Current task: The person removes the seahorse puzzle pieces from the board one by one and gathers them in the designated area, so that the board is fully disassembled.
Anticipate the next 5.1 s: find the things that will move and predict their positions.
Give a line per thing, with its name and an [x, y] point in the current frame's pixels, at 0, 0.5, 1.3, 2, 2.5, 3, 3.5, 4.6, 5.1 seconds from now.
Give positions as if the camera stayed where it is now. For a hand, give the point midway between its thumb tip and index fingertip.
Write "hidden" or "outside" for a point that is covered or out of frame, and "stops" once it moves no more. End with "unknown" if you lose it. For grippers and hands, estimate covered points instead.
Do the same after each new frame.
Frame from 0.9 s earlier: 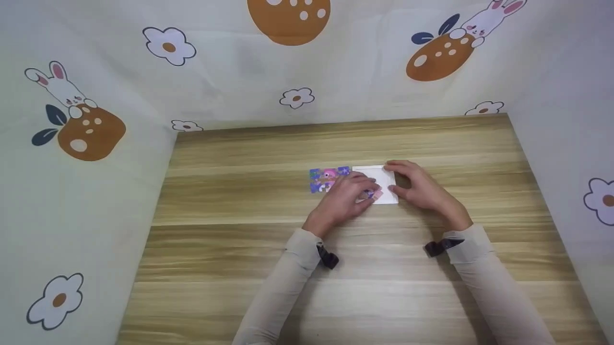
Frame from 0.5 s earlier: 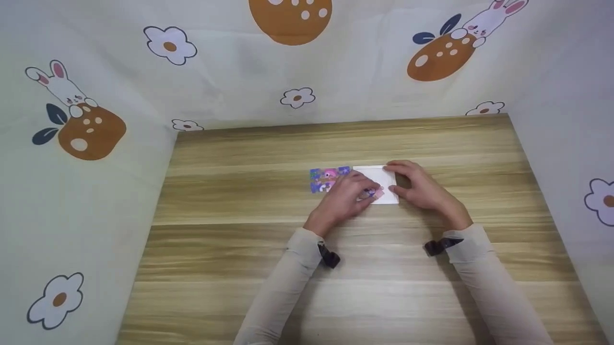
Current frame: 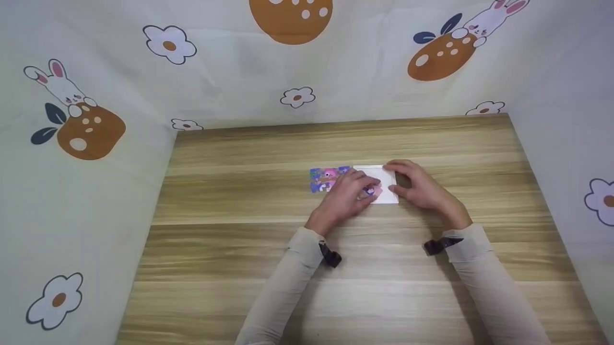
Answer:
pink seahorse puzzle piece: [374, 192] [374, 192] [357, 190] [334, 194] [332, 198] [330, 200] [334, 201] hidden hidden
left hand: [374, 192] [371, 195] [354, 194] [331, 198] [325, 201] [323, 201] [327, 202] [348, 195] [360, 195]

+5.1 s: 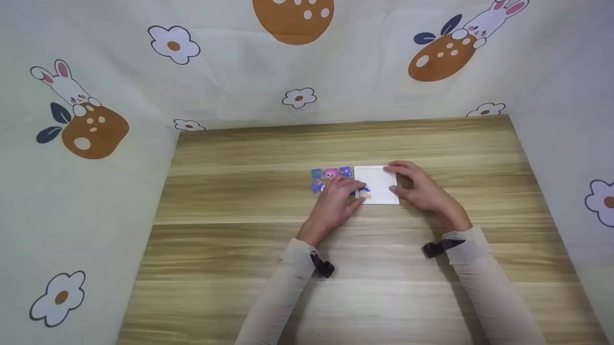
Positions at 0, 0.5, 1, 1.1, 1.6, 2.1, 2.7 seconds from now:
blue and yellow puzzle piece: [365, 193] [365, 192] [366, 191] [366, 191] [362, 188] [343, 190] [324, 197]
left hand: [362, 195] [363, 193] [363, 193] [364, 193] [359, 189] [339, 192] [319, 201]

